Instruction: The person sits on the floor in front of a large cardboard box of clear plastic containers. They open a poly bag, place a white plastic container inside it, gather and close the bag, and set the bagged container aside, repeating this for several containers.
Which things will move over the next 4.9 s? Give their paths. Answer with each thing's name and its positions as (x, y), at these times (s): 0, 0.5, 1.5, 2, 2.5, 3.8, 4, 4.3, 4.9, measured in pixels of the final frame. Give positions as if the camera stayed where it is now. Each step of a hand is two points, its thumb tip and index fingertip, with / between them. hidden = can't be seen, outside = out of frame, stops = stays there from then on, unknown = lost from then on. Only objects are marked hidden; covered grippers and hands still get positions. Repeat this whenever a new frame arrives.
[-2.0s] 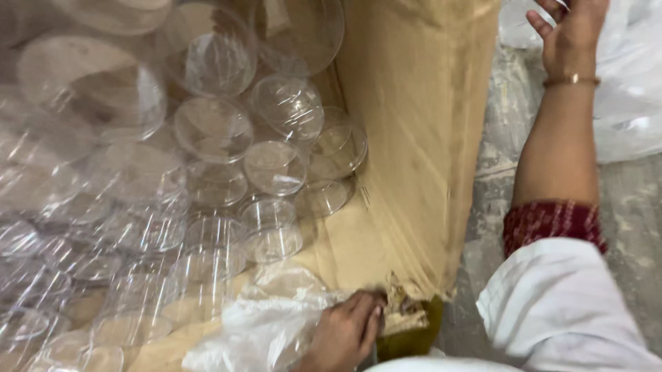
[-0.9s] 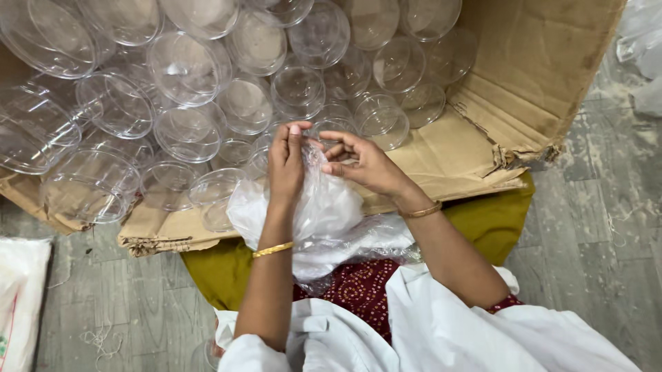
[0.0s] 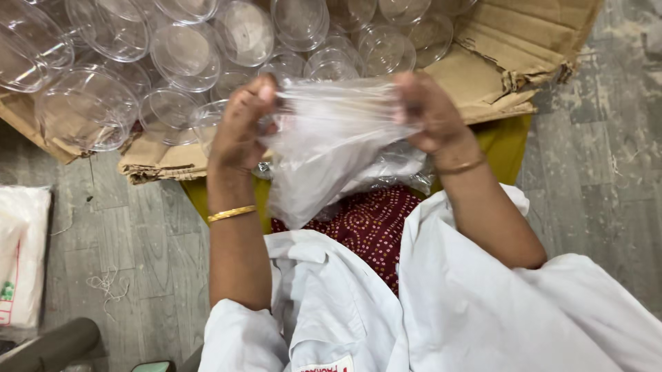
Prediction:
thin translucent poly bag: (331, 139) (338, 135) (349, 143) (365, 164) (395, 186) hidden hidden hidden hidden
clear round plastic container: (333, 68) (333, 68) (342, 81) (372, 121) (427, 198) hidden hidden hidden hidden
thin translucent poly bag: hidden hidden hidden hidden (301, 64) (378, 128) (374, 119) (342, 145) (326, 109)
left hand: (278, 91)/(285, 105) (289, 83)/(286, 78) (316, 82)/(315, 82) (331, 118)/(339, 117) (387, 55)/(391, 52) (365, 78)/(366, 65) (358, 90)/(363, 89) (274, 126)/(280, 134) (262, 98)/(262, 103)
right hand: (404, 75)/(400, 105) (343, 44)/(333, 35) (373, 73)/(365, 73) (401, 112)/(393, 114) (392, 131)/(366, 154) (389, 92)/(382, 89) (400, 81)/(388, 81) (392, 96)/(380, 110) (315, 80)/(306, 74)

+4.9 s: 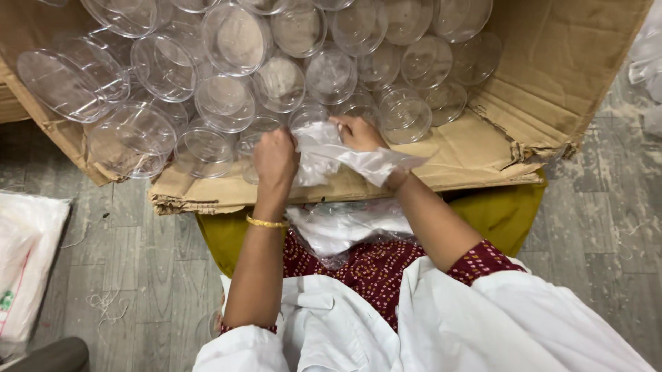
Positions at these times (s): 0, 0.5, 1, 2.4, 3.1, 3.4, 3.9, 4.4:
thin translucent poly bag: (346, 155) (369, 123) (364, 121) (626, 96) stops
clear round plastic container: (312, 129) (337, 159) (346, 153) hidden hidden hidden hidden hidden
thin translucent poly bag: hidden (316, 187) (324, 189) (375, 153) (373, 153) (376, 153) (407, 176) (378, 169)
clear round plastic container: (257, 155) (257, 155) (257, 155) (257, 155) (257, 155) (257, 155) (257, 155) (357, 133)
left hand: (287, 133)/(286, 137) (303, 150)/(312, 148) (304, 149)/(308, 149) (321, 143)/(329, 112) (358, 142)/(359, 122) (366, 155)/(365, 126) (323, 151)/(319, 163) (330, 131)/(331, 126)
right hand: (338, 123)/(330, 116) (360, 131)/(351, 128) (363, 142)/(351, 140) outside (392, 140)/(384, 132) (398, 135)/(388, 128) (470, 147)/(461, 157) (382, 129)/(377, 121)

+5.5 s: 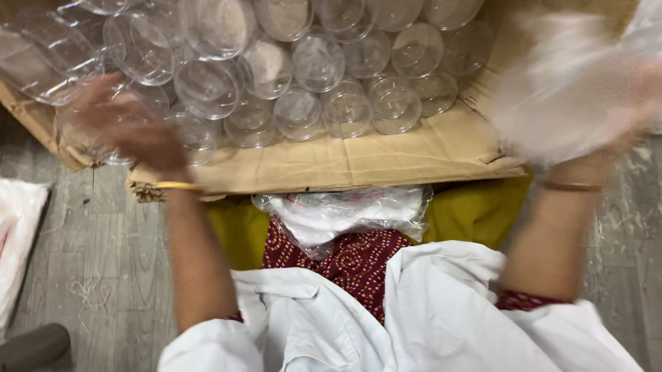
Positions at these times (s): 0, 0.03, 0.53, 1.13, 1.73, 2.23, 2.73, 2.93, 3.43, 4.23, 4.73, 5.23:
thin translucent poly bag: (564, 93) (607, 80) (607, 108) (609, 98) stops
clear round plastic container: (548, 114) (596, 96) hidden hidden hidden hidden hidden hidden hidden hidden hidden hidden
clear round plastic container: hidden hidden hidden (298, 128) (304, 119) (347, 123) stops
clear round plastic container: (103, 129) (103, 129) (103, 129) (103, 129) (120, 114) (287, 133) (278, 120) (282, 119) (284, 133) stops
clear round plastic container: hidden hidden hidden hidden hidden (123, 106) (123, 106) (123, 106) (123, 106) (142, 105) (247, 149) (245, 147)
left hand: (138, 95)/(113, 83) (99, 102)/(68, 93) (164, 75)/(123, 47) (74, 94)/(78, 85) (147, 125)/(112, 112) (310, 155)/(314, 125) (290, 150)/(288, 149) (291, 148)/(288, 144) (79, 61)/(52, 43) (187, 93)/(145, 49) (279, 130)/(244, 107) (248, 127)/(217, 106)
right hand: (613, 87)/(578, 65) (647, 88)/(614, 68) (610, 109)/(571, 107) (526, 61)/(524, 54) (323, 140)/(332, 105) (358, 129)/(365, 102) (351, 129)/(362, 106) (350, 129)/(360, 107) (355, 121)/(359, 108) (360, 118)/(362, 108) (361, 115)/(362, 108) (377, 209)/(373, 184)

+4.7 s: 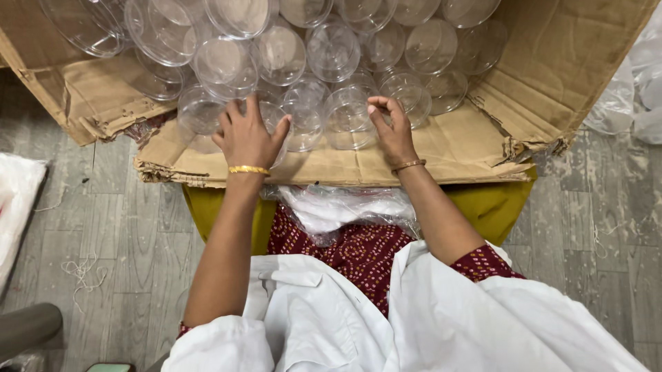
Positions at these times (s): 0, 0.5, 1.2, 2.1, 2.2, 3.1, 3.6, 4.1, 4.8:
clear round plastic container: (350, 117) (364, 106) stops
clear packet of white poly bags: (343, 209) (343, 209) (376, 136) (362, 142) (358, 154) (354, 169) (355, 168) (322, 175) (209, 272)
thin translucent poly bag: hidden hidden hidden hidden hidden hidden hidden (402, 49) (334, 193)
left hand: (288, 119)/(254, 94) (258, 114)/(227, 91) (333, 156)/(339, 141) (298, 134)/(322, 125) (307, 139)/(322, 127) (322, 159)/(321, 135) (324, 160)/(324, 133) (298, 164)/(295, 138) (272, 141)/(278, 127)
right hand: (370, 109)/(371, 102) (382, 202)/(378, 178) (427, 40)/(424, 29) (400, 133)/(402, 138) (398, 144)/(401, 148) (392, 101)/(381, 80) (385, 102)/(377, 86) outside/(426, 4) (322, 116)/(320, 114)

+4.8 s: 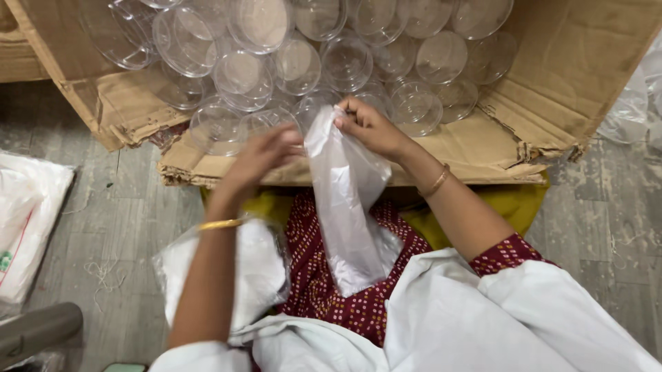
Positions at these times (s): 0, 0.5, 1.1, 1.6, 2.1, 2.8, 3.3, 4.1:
clear round plastic container: hidden hidden (373, 108) (373, 108) (373, 108) (377, 119) (402, 150) (579, 207)
thin translucent poly bag: (346, 196) (362, 189) (358, 189) (363, 190) (364, 194) (378, 183) (413, 161) (573, 198)
thin translucent poly bag: hidden hidden hidden hidden hidden hidden (359, 226) (371, 192)
left hand: (287, 144)/(292, 131) (337, 154)/(342, 138) (347, 121)/(349, 113) (356, 121)/(355, 117) (357, 126)/(357, 136) (351, 121)/(347, 120) (370, 129)/(369, 135) (376, 123)/(382, 124)
right hand: (335, 120)/(334, 119) (379, 118)/(373, 100) (384, 128)/(379, 125) (392, 132)/(392, 127) (405, 126)/(400, 127) (405, 117)/(399, 106) (432, 127)/(424, 126) (613, 152)/(585, 149)

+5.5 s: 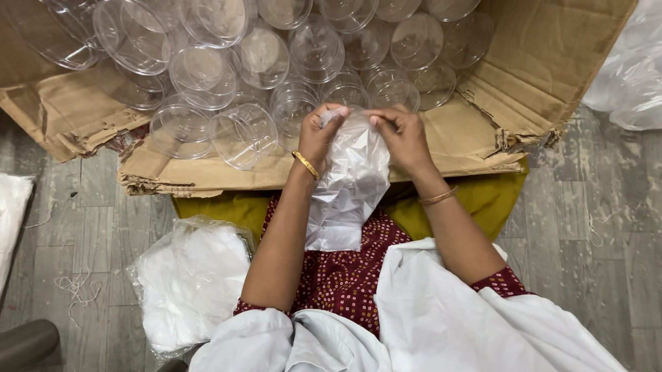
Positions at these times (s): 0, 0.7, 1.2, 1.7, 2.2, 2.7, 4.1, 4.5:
clear round plastic container: (244, 135) (244, 135) (248, 134) (323, 147) (351, 219) (605, 162) hidden hidden
thin translucent poly bag: (346, 176) (306, 176) (261, 190) (319, 180) (347, 201) (635, 145) hidden hidden
thin translucent poly bag: hidden hidden hidden hidden (265, 195) (347, 188) (323, 173) (307, 176)
left hand: (346, 112)/(342, 115) (265, 131)/(260, 141) (221, 125)/(212, 126) (297, 129)/(304, 129) (345, 102)/(353, 100) (365, 113)/(371, 111) (295, 112)/(295, 122) (274, 103)/(268, 101)
right hand: (373, 119)/(368, 112) (380, 113)/(373, 122) (288, 125)/(290, 120) (350, 143)/(346, 138) (345, 168)/(330, 175) outside (385, 111)/(379, 122) (329, 107)/(322, 101)

